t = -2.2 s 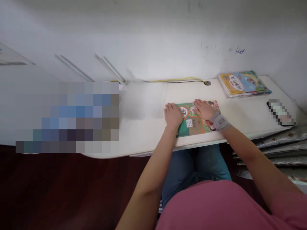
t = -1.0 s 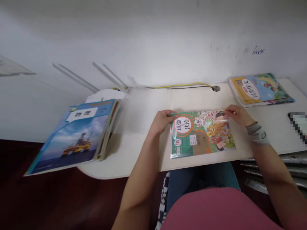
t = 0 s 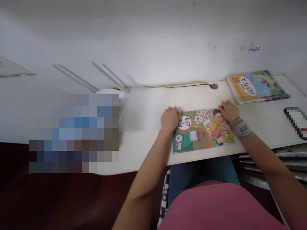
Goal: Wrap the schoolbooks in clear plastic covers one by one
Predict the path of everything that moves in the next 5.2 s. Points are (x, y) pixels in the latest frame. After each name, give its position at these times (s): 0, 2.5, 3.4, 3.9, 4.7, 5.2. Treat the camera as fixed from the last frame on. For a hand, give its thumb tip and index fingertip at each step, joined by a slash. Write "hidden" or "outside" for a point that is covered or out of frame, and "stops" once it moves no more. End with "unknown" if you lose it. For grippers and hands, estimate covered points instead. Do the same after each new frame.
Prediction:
green illustrated textbook in clear cover: (202, 130) (256, 85) stops
clear plastic book cover: (145, 109) (145, 109) (145, 108) (192, 96) (194, 129) (189, 125)
left hand: (181, 111)/(178, 113) (227, 82)/(230, 79) (152, 119)/(154, 124) (184, 128)/(184, 126) (156, 147)/(157, 144) (122, 138)/(116, 130)

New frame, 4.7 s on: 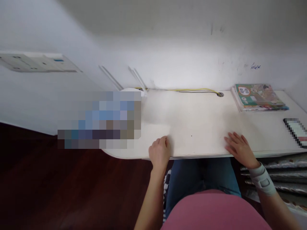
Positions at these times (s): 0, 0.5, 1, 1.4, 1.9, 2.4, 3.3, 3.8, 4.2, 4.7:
blue physics textbook: (102, 120) (102, 120) (101, 123) (100, 126) (100, 74) (201, 122) (182, 124) (183, 125) (184, 125) (191, 124)
left hand: (166, 140)/(166, 138) (141, 126)/(137, 119) unknown
right hand: (228, 147)/(225, 138) (236, 135)/(236, 127) (236, 136)/(237, 128) (232, 141)/(229, 132) (230, 141)/(228, 132) (230, 141)/(227, 132) (230, 141)/(228, 133) (230, 142)/(229, 133) (230, 141)/(228, 132) (223, 144)/(222, 134)

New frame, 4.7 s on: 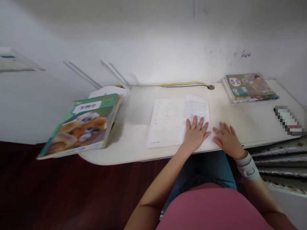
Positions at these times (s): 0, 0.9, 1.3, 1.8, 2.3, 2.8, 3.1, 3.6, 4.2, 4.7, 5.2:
blue physics textbook: (181, 121) (183, 121) (184, 122) (185, 122) (186, 123) (185, 121) (185, 122) (185, 122) (187, 123) stops
right hand: (215, 139)/(214, 129) (216, 144)/(218, 129) (216, 143)/(219, 126) (215, 143)/(219, 127) (214, 143)/(217, 127) (220, 135)/(221, 123) (216, 135)/(219, 123) (216, 135)/(219, 123) (217, 135)/(219, 123) (219, 131)/(222, 118) (217, 132)/(219, 120)

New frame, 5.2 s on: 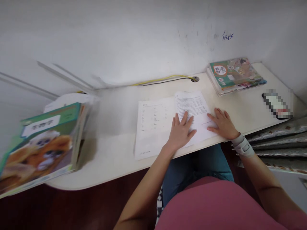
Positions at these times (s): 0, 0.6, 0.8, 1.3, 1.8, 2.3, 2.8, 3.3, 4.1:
left hand: (196, 130)/(193, 117) (155, 131)/(144, 122) (148, 137)/(139, 127) (142, 140)/(134, 130) (142, 140)/(135, 131) (144, 140)/(143, 133) (143, 140)/(141, 132) (142, 143)/(141, 134) (147, 129)/(148, 121)
right hand: (207, 128)/(208, 114) (208, 125)/(209, 115) (188, 140)/(187, 125) (179, 147)/(180, 128) (184, 143)/(186, 124) (184, 143)/(184, 127) (183, 147)/(186, 126) (183, 146)/(184, 128) (180, 152)/(183, 130)

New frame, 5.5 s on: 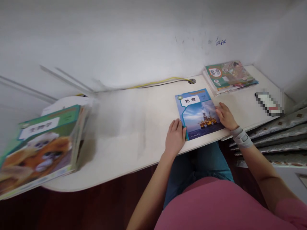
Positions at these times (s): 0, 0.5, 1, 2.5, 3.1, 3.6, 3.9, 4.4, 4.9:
blue physics textbook: (199, 114) (202, 113) (193, 113) (185, 119) (188, 118) stops
left hand: (185, 128)/(181, 122) (189, 127)/(186, 120) (163, 129)/(158, 121) (164, 132)/(159, 123) (159, 132)/(155, 124) (167, 136)/(163, 126) (169, 136)/(163, 124) (144, 138)/(142, 130) (137, 142)/(138, 132)
right hand: (216, 111)/(214, 107) (221, 109)/(211, 106) (179, 133)/(174, 122) (168, 142)/(163, 128) (180, 130)/(176, 120) (181, 128)/(176, 118) (177, 131)/(175, 119) (175, 118)/(176, 105) (181, 120)/(176, 109)

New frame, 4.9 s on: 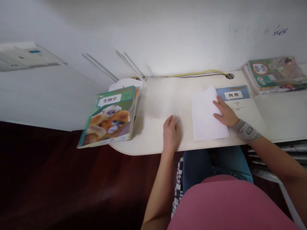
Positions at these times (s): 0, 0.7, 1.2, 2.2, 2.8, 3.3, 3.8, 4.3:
left hand: (175, 125)/(176, 117) (172, 127)/(175, 121) (173, 126)/(175, 121) (173, 126)/(175, 121) (172, 126)/(174, 122) (174, 127)/(172, 120) (172, 130)/(172, 124) (171, 130)/(172, 126)
right hand: (215, 114)/(212, 102) (214, 111)/(214, 98) (213, 112)/(214, 100) (211, 132)/(215, 112) (205, 113)/(210, 98) (203, 126)/(203, 111) (197, 112)/(198, 99) (197, 113)/(198, 99)

